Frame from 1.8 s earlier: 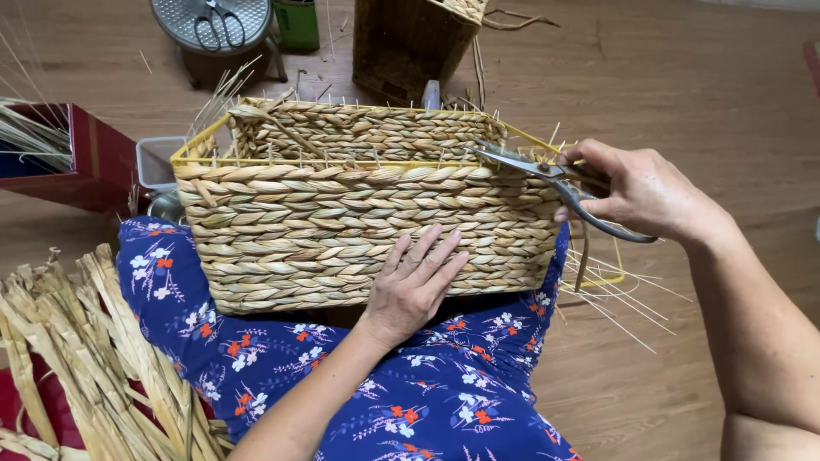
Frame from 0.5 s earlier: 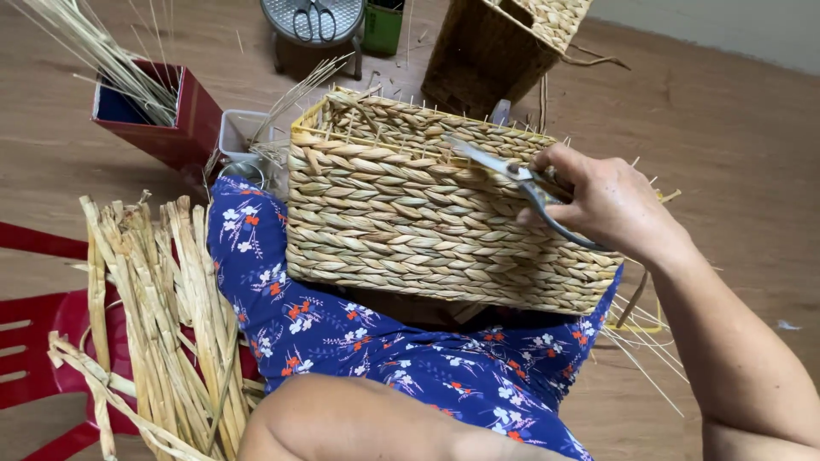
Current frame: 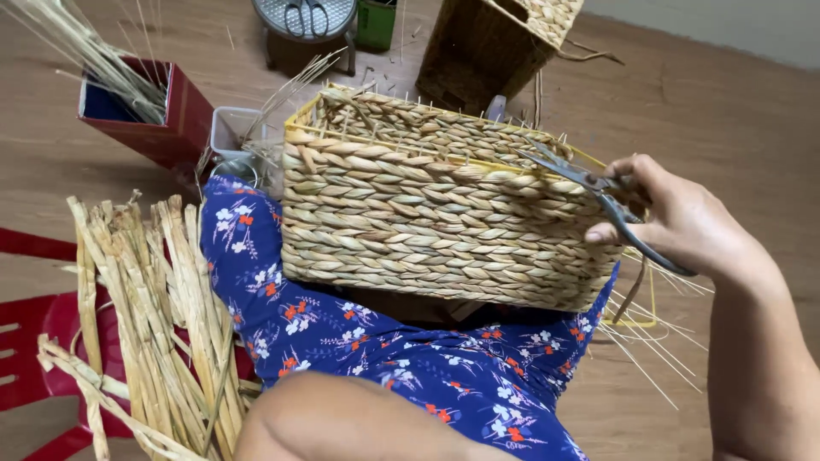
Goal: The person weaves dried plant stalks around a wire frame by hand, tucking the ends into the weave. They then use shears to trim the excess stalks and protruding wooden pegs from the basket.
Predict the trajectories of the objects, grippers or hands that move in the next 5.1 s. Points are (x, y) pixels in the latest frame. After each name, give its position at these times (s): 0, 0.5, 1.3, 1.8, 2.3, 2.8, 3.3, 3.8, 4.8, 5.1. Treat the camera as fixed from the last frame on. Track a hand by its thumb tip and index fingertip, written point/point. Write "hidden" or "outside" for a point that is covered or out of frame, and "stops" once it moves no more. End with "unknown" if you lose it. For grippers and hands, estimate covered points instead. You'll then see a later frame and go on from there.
woven basket with yellow wire frame: (446, 207) (446, 207) (454, 210) (457, 226) (452, 226) (454, 223) (458, 220) (469, 210) (489, 181) (489, 181)
large metal shears: (597, 186) (614, 201) (615, 166) (458, 157) (430, 151) (430, 150) (432, 148) (390, 161) (574, 249) (623, 255)
right hand: (588, 239)/(616, 182) (601, 249)/(632, 197) (598, 212)/(616, 172) (459, 213)/(477, 137) (437, 204)/(448, 140) (449, 194)/(449, 143) (435, 204)/(448, 131) (429, 198)/(405, 145) (548, 278)/(581, 247) (597, 276)/(620, 248)

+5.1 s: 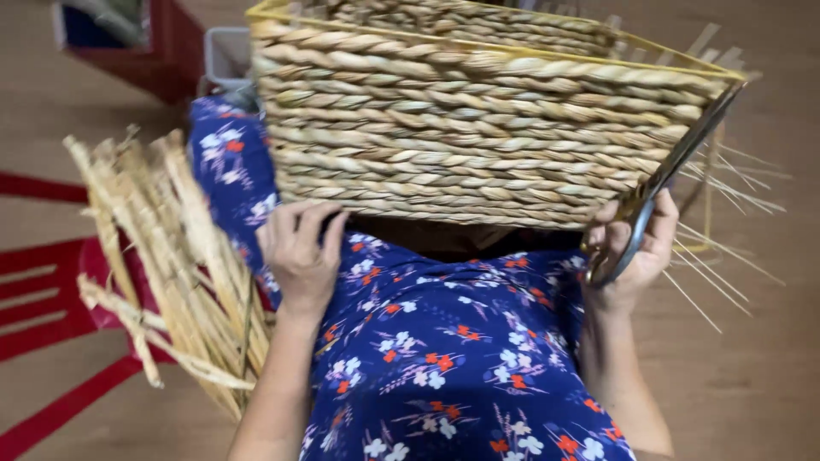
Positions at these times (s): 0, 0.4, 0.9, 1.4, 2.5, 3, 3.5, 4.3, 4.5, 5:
woven basket with yellow wire frame: (474, 109) (474, 109) (474, 109) (503, 123) (512, 157) (504, 152) (497, 150) (452, 142) stops
large metal shears: (647, 192) (705, 193) (681, 207) (543, 222) (405, 162) (444, 174) (453, 180) (563, 186) (558, 171) (612, 191)
left hand: (342, 213)/(331, 206) (333, 204)/(326, 201) (282, 192)/(295, 195) (300, 92)/(255, 31) (348, 73)/(344, 61) (356, 83)/(365, 47) (368, 82)/(366, 38) (571, 113)/(540, 115) (569, 110)/(529, 109) (564, 133)/(544, 101)
right hand: (611, 221)/(645, 183) (695, 222)/(688, 187) (655, 234)/(675, 205) (515, 234)/(551, 192) (435, 193)/(422, 126) (482, 191)/(462, 136) (482, 191)/(470, 142) (578, 214)/(592, 152) (574, 210)/(588, 142) (623, 221)/(647, 160)

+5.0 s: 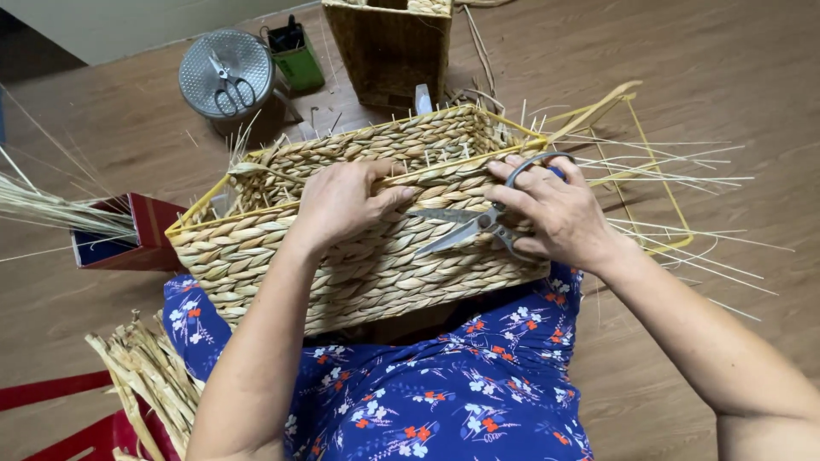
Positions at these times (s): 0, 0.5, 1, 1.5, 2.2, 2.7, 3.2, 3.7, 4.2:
woven basket with yellow wire frame: (369, 220) (369, 220) (364, 214) (358, 203) (352, 212) (355, 217) (385, 206) (390, 200) (384, 205)
large metal shears: (486, 222) (500, 218) (495, 205) (481, 196) (473, 217) (523, 202) (605, 238) (598, 243) (596, 247)
left hand: (413, 196)/(399, 173) (408, 197)/(393, 172) (408, 197)/(391, 173) (409, 186)/(397, 164) (402, 191)/(389, 167) (397, 194)/(388, 174) (380, 186)/(378, 176) (378, 181)/(374, 171) (379, 179)/(377, 167)
right hand: (516, 240)/(491, 191) (522, 235)/(508, 189) (512, 226)/(505, 177) (506, 223)/(495, 167) (499, 234)/(484, 183) (522, 229)/(535, 176) (602, 247)/(615, 238) (593, 263)/(611, 243) (594, 257)/(607, 242)

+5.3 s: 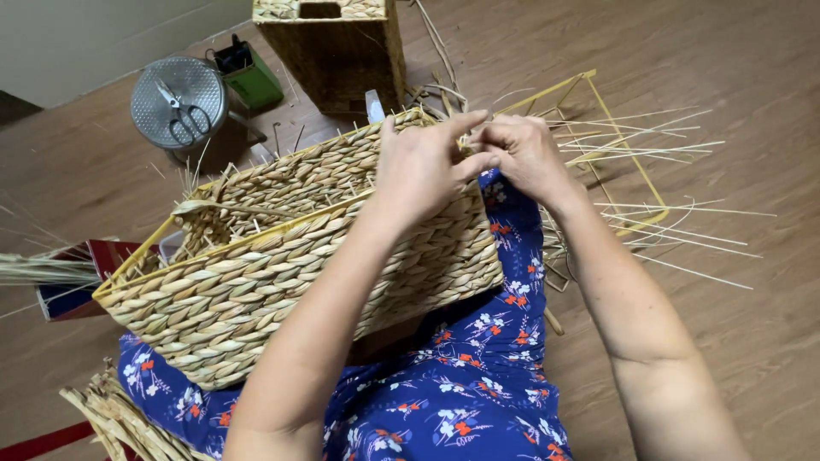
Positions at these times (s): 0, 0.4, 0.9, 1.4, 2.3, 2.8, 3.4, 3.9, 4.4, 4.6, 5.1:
woven basket with yellow wire frame: (320, 250) (308, 255) (384, 275) (308, 293) (188, 399) (182, 400) (217, 365) (204, 375) (194, 373) (219, 358) (181, 394)
dried weaving stalk: hidden hidden (369, 153) (306, 297) (306, 363) (280, 338) (247, 341) (254, 357) (267, 387) (262, 395) (254, 377)
dried weaving stalk: hidden hidden (555, 145) (409, 288) (404, 309) (409, 342) (406, 316) (430, 214) (413, 199) (365, 232) (389, 228)
left hand: (483, 158)/(482, 112) (469, 140)/(479, 99) (232, 251)/(183, 224) (150, 351)/(131, 344) (140, 421)/(109, 430) (123, 412)/(101, 413) (135, 407)/(124, 400) (168, 409)/(140, 395) (164, 380)/(144, 380) (174, 404)/(147, 388) (160, 412)/(124, 415)
right hand: (473, 149)/(476, 142) (517, 180)/(517, 162) (585, 165)/(558, 151) (456, 293)/(470, 250) (274, 393)/(254, 382) (166, 435)/(130, 441) (264, 350)/(267, 334) (242, 365)/(203, 347) (230, 357)/(205, 329) (258, 338)/(277, 324) (271, 401)/(262, 392)

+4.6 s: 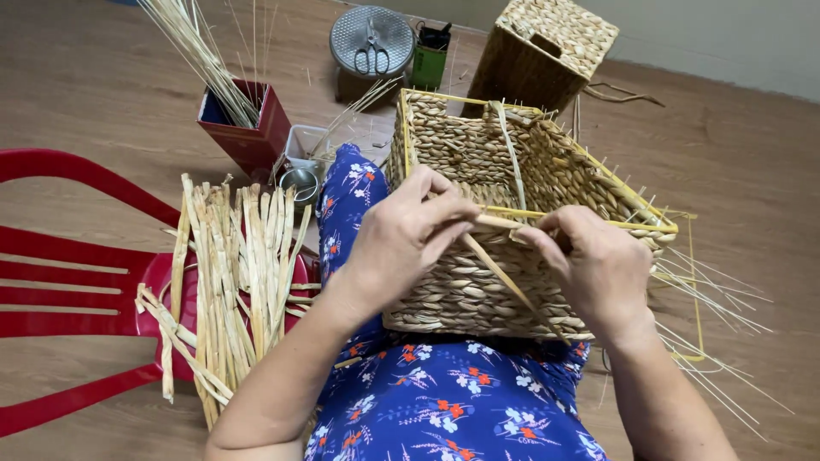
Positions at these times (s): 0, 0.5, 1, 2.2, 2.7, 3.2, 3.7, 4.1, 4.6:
woven basket with yellow wire frame: (510, 223) (514, 225) (517, 223) (521, 224) (518, 221) (513, 214) (539, 217) (524, 229) (528, 227)
dried weaving stalk: (500, 273) (485, 258) (648, 200) (511, 261) (527, 257) (501, 235) (523, 205) hidden hidden
dried weaving stalk: (502, 224) (539, 233) (506, 234) (530, 233) (553, 284) (530, 290) (575, 273) (572, 294) (558, 292)
left hand: (468, 230)/(476, 205) (457, 229)/(462, 210) (476, 221)/(474, 210) (491, 221)/(490, 191) (496, 254)/(490, 240) (498, 252)/(483, 244) (513, 235)/(512, 188) (529, 212)/(558, 180) (521, 213)/(535, 203)
right hand: (522, 231)/(547, 230) (506, 282)/(514, 270) (523, 235)/(519, 205) (525, 301)/(542, 280) (543, 239)/(550, 226) (517, 208)/(489, 189) (557, 191)/(555, 193) (608, 222)/(581, 220) (558, 251)/(564, 237)

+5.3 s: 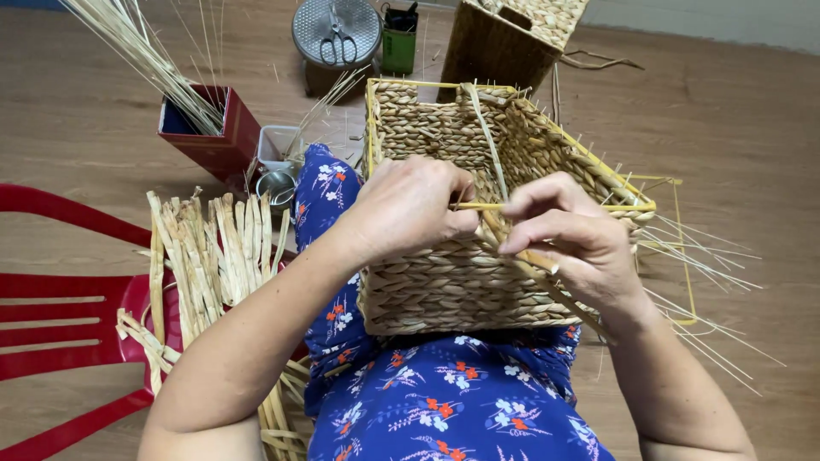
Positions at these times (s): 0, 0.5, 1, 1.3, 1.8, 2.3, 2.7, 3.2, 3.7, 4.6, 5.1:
dried weaving stalk: hidden hidden hidden hidden (431, 190) (424, 193) (424, 191) (419, 192) (413, 193) (413, 193) hidden
dried weaving stalk: (545, 279) (483, 303) (491, 287) (484, 288) (491, 289) (485, 225) (494, 211) (424, 112) (494, 162) (466, 198) (473, 195)
left hand: (473, 220)/(461, 209) (456, 230)/(443, 209) (450, 181)/(467, 194) (448, 200)/(463, 201) (416, 177)/(430, 180) (398, 182)/(406, 176) (400, 188)/(406, 177) (385, 198)/(398, 180) (439, 241)/(453, 206) (445, 239)/(464, 217) (462, 215)/(452, 210)
right hand: (516, 252)/(508, 242) (499, 242)/(509, 235) (477, 228)/(501, 227) (469, 235)/(483, 219) (489, 225)/(472, 202) (501, 237)/(516, 221) (493, 214)/(489, 198) (483, 201)/(446, 148) (489, 110)/(479, 103) (477, 189)/(464, 186) (479, 196)/(459, 183)

